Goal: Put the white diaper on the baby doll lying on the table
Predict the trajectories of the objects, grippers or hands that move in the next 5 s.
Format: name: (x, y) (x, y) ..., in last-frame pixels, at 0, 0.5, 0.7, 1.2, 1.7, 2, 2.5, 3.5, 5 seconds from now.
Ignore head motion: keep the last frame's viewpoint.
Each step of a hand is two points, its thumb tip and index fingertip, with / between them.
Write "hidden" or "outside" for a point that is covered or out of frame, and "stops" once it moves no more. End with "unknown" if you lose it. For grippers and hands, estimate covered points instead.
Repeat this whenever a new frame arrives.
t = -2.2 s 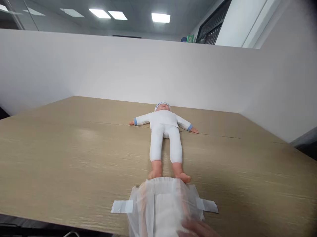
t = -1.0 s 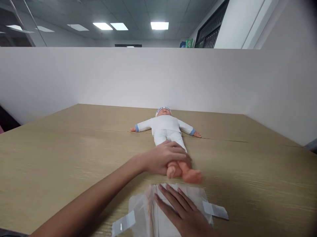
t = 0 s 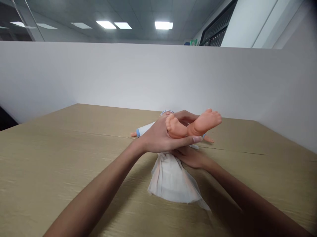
baby doll in white outfit: (169, 134) (177, 138) (176, 142) (172, 141) (173, 142) (174, 156) stops
white diaper: (173, 186) (173, 174) (173, 174) (173, 174) (173, 174) (172, 172) (173, 162) (171, 160) (171, 164)
left hand: (203, 141)/(203, 128) (201, 183)/(206, 160) (164, 190)/(175, 174) (143, 182)/(163, 179) (167, 202)/(165, 179) (158, 192)/(162, 182) (163, 159)/(162, 161) (162, 138)/(161, 141) (191, 162)/(190, 142)

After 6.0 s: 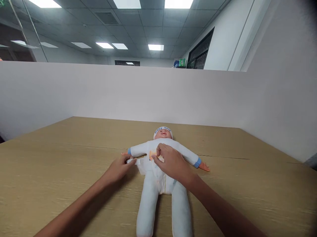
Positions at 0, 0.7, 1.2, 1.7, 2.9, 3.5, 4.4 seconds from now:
white diaper: (161, 172) (163, 174) (166, 172) stops
left hand: (137, 159)/(132, 166) (157, 155)/(155, 155) (161, 204)/(162, 210) (166, 189)/(156, 193) (160, 184)/(151, 175) (161, 180)/(158, 185) (146, 154)/(143, 145)
right hand: (157, 155)/(159, 157) (161, 154)/(165, 159) (173, 214)/(169, 212) (173, 195)/(176, 201) (177, 188)/(179, 187) (177, 185)/(177, 188) (183, 156)/(184, 148)

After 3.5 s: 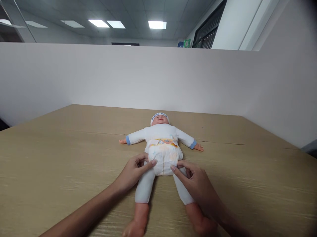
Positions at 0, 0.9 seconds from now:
left hand: (157, 162)/(155, 166) (144, 139)/(141, 132)
right hand: (173, 166)/(173, 169) (180, 141)/(182, 134)

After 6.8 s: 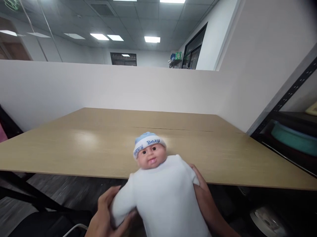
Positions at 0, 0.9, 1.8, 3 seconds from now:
baby doll in white outfit: (168, 214) (165, 160) (159, 127) (159, 126)
left hand: (125, 213)/(115, 188) (142, 152)/(139, 146) (143, 124)/(140, 122) (134, 122)/(135, 124)
right hand: (186, 182)/(181, 166) (188, 154)/(188, 153) (173, 126)/(176, 127) (183, 128)/(183, 128)

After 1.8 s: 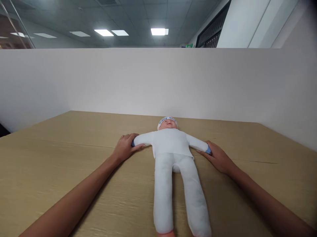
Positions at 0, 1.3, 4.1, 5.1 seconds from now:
baby doll in white outfit: (172, 153) (172, 150) (183, 178) (174, 151)
left hand: (144, 146)/(139, 138) (129, 140)/(130, 142) unknown
right hand: (199, 151)/(202, 150) (218, 154)/(214, 152) unknown

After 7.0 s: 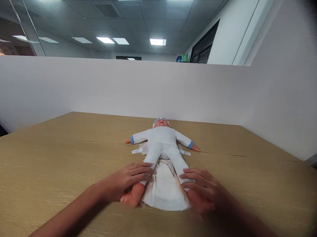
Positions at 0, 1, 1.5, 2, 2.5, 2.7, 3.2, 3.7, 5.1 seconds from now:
white diaper: (164, 180) (164, 181) (162, 148) (162, 153) (161, 157) stops
left hand: (138, 199)/(155, 183) (151, 199)/(155, 188) (156, 133)/(151, 139) (152, 134)/(151, 138) (180, 147)/(176, 145) (180, 154)/(176, 146) (178, 155)/(176, 135) (169, 147)/(166, 132) (152, 137)/(151, 140)
right hand: (191, 193)/(182, 190) (181, 210)/(174, 182) unknown

